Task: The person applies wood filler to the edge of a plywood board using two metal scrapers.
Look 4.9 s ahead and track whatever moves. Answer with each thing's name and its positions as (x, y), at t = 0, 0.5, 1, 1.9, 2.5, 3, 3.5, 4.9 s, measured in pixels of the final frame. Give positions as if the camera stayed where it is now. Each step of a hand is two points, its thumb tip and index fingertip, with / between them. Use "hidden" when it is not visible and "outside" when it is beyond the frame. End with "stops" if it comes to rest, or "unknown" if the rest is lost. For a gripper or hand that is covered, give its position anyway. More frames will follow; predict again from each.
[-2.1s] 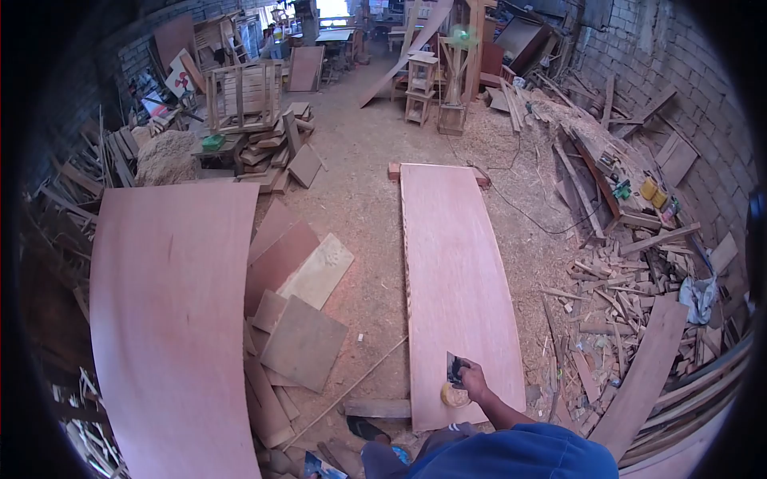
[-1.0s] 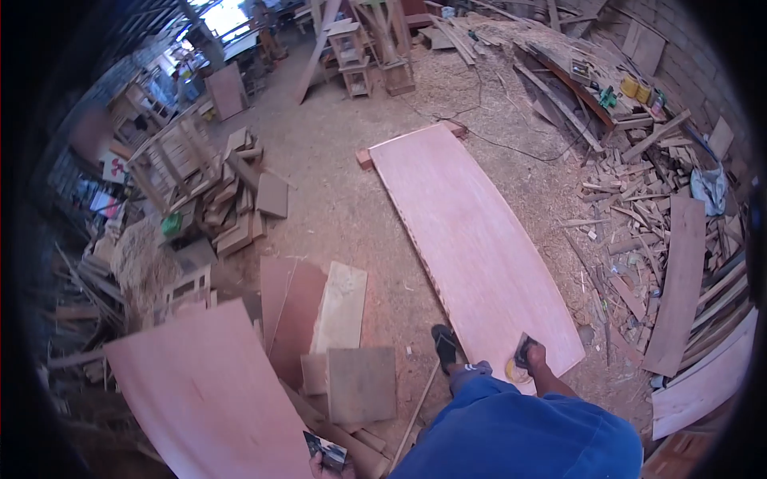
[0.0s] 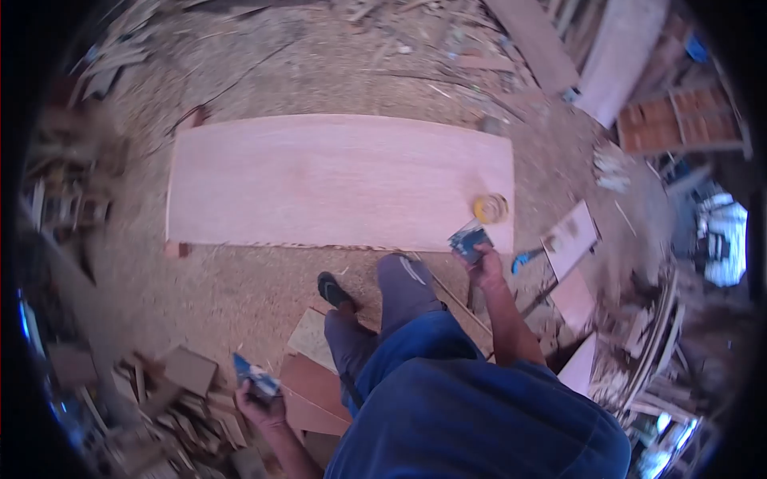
large blue metal scraper: (255, 378) (270, 262) (289, 220) (267, 231) (255, 206) (316, 169) (353, 194) (338, 186)
small dark metal scraper: (470, 241) (451, 261) (446, 259) (434, 234) (442, 218) (438, 225) (387, 212) (379, 218)
left hand: (247, 382)/(246, 367) (261, 260)/(262, 254) (284, 220)/(286, 214) (263, 234)/(262, 229) (255, 206)/(253, 203) (313, 167)/(316, 161) (350, 189)/(354, 187) (336, 182)/(339, 180)
right hand: (475, 247)/(471, 234) (458, 263)/(450, 259) (445, 261)/(444, 261) (427, 232)/(435, 229) (441, 222)/(443, 219) (437, 227)/(439, 225) (389, 218)/(390, 212) (377, 228)/(373, 217)

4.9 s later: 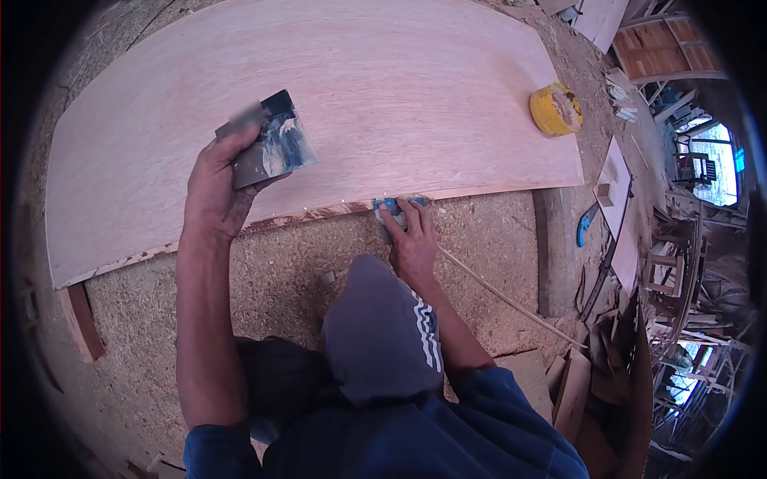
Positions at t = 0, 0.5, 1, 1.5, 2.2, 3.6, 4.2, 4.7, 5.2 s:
large blue metal scraper: (266, 141) (260, 142) (255, 146) (263, 143) (262, 147) (264, 150) (269, 148) (287, 153) (336, 154)
small dark metal scraper: (398, 210) (399, 214) (414, 210) (417, 206) (394, 219) (433, 202) (430, 208) (396, 215) (385, 172)
left hand: (253, 125)/(265, 121) (246, 129)/(259, 127) (242, 128)/(255, 124) (250, 129)/(262, 125) (246, 132)/(259, 129) (250, 136)/(260, 135) (255, 132)/(264, 130) (275, 136)/(282, 135) (331, 144)/(339, 140)
right hand: (397, 235)/(383, 211) (403, 227)/(389, 209) (416, 228)/(405, 207) (418, 225)/(408, 202) (395, 233)/(388, 214) (432, 222)/(427, 201) (431, 230)/(423, 208) (407, 230)/(398, 207) (391, 202)/(384, 144)

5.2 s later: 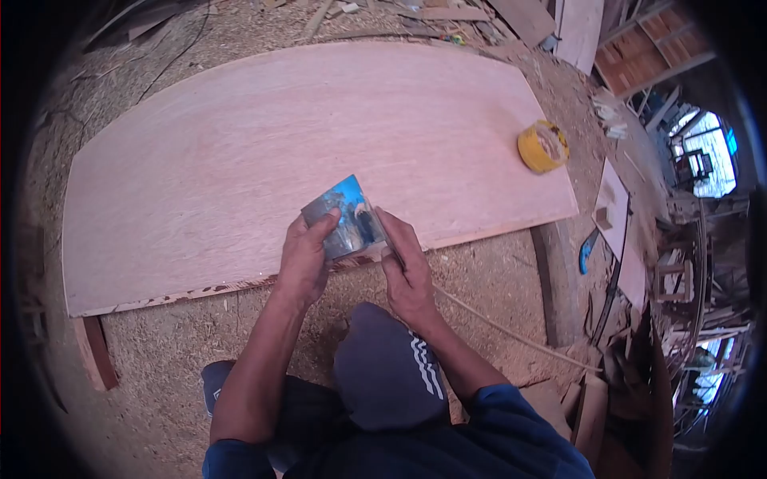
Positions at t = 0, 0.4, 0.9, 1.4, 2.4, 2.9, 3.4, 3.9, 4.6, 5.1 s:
large blue metal scraper: (343, 218) (348, 223) (340, 224) (309, 214) (309, 216) (313, 215) (314, 214) (312, 219) (286, 198) (228, 194)
small dark metal scraper: (383, 232) (415, 228) (415, 284) (450, 250) (468, 246) (460, 252) (467, 246) (524, 175) (416, 171) (332, 150)
yellow tub of wood filler: (543, 147) (543, 147) (543, 147) (543, 147) (543, 147) (543, 147) (543, 147) (543, 147) (457, 153) (292, 186)
left hand: (338, 210)/(344, 205) (343, 212)/(348, 207) (337, 213)/(340, 209) (304, 202)/(304, 201) (302, 206)/(304, 208) (306, 204)/(307, 205) (308, 202)/(308, 201) (305, 207)/(305, 205) (275, 191)/(280, 185) (208, 195)/(219, 186)
right hand: (391, 257)/(380, 209) (428, 249)/(414, 214) (430, 290)/(415, 280) (452, 266)/(443, 247) (471, 263)/(462, 244) (467, 267)/(456, 247) (471, 261)/(465, 242) (524, 183)/(527, 169) (422, 177)/(414, 168) (335, 151)/(327, 144)

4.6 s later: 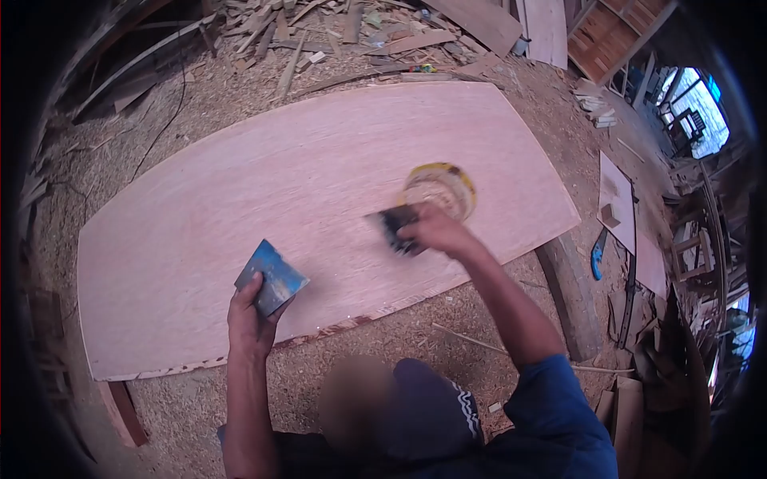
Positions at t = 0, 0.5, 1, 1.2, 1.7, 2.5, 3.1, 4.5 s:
large blue metal scraper: (271, 278) (218, 279) (211, 280) (211, 279) (218, 280) (211, 282) (205, 278) (212, 280)
small dark metal scraper: (394, 228) (299, 230) (274, 246) (282, 244) (290, 241) (289, 244) (293, 255) (302, 257)
yellow tub of wood filler: (439, 195) (278, 258) stops
left hand: (258, 274)/(264, 264) (200, 283)/(209, 271) (192, 284)/(208, 271) (193, 282)/(210, 271) (201, 284)/(215, 273) (195, 286)/(211, 276) (186, 281)/(206, 271) (196, 280)/(213, 271)
right hand: (400, 233)/(393, 224) (301, 232)/(295, 224) (272, 243)/(278, 236) (277, 237)/(284, 231) (283, 233)/(293, 232) (282, 236)/(290, 239) (282, 244)/(291, 248) (275, 255)/(290, 245)

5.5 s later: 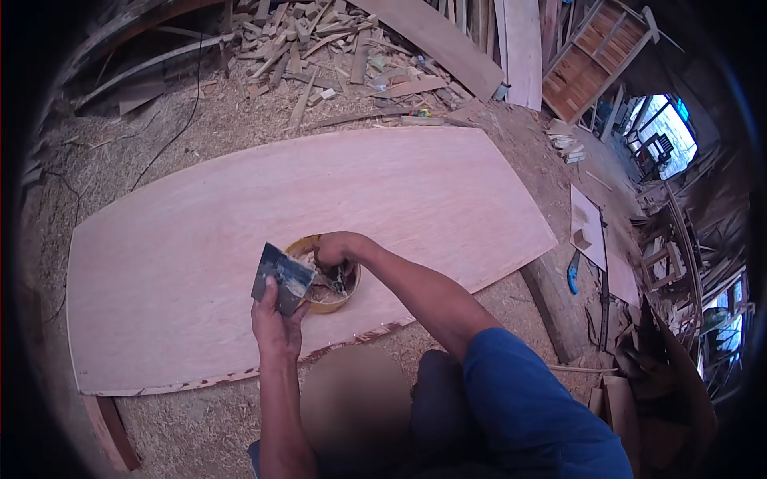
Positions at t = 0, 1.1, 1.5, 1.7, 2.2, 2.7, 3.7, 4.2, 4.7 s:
large blue metal scraper: (283, 279) (286, 285) (299, 287) (307, 289) (319, 279) (328, 280) (341, 280) stops
small dark metal scraper: (334, 275) (327, 262) (329, 261) (345, 276) (481, 282) (488, 282) (498, 279) (494, 284) (509, 276)
left hand: (267, 277)/(275, 271) (269, 280)/(279, 270) (283, 278)/(290, 269) (293, 276)/(297, 268) (304, 270)/(306, 263) (319, 271)/(319, 262) (334, 271)/(330, 263) stops
right hand: (326, 265)/(328, 263) (344, 277)/(322, 267) (353, 283)/(326, 280) (370, 289)/(345, 292) (503, 289)/(484, 279) (492, 296)/(481, 287) (503, 292)/(493, 282) (501, 294)/(491, 286) (517, 284)/(507, 275)

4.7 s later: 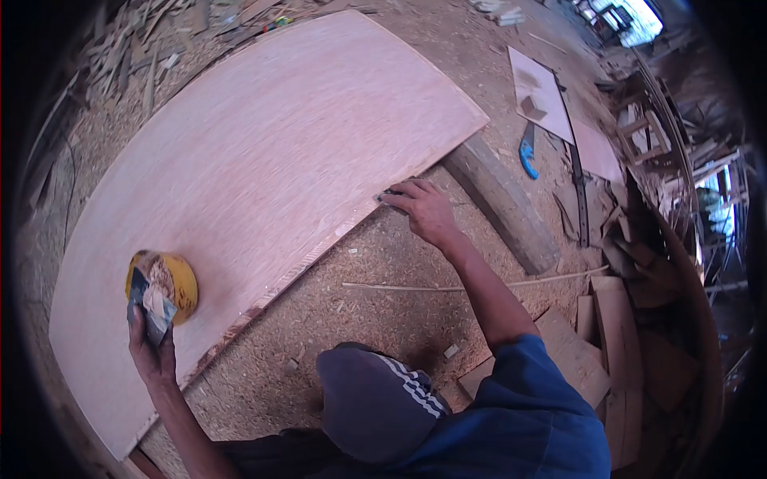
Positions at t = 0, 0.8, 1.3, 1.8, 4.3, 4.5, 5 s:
large blue metal scraper: (152, 307) (154, 303) (172, 306) (188, 259) (176, 242) (174, 250) (149, 272)
small dark metal scraper: (393, 195) (391, 223) (385, 223) (397, 217) (364, 178) (321, 304) (263, 331)
left hand: (133, 310)/(139, 293) (137, 309)/(145, 294) (151, 308)/(161, 292) (169, 255)/(181, 237) (153, 239)/(170, 229) (151, 248)/(169, 237) (129, 269)/(144, 261)
right hand: (409, 204)/(388, 196) (394, 230)/(398, 217) (378, 228)/(387, 211) (393, 229)/(398, 210) (385, 182)/(387, 158) (321, 313)/(327, 295) (255, 336)/(265, 322)

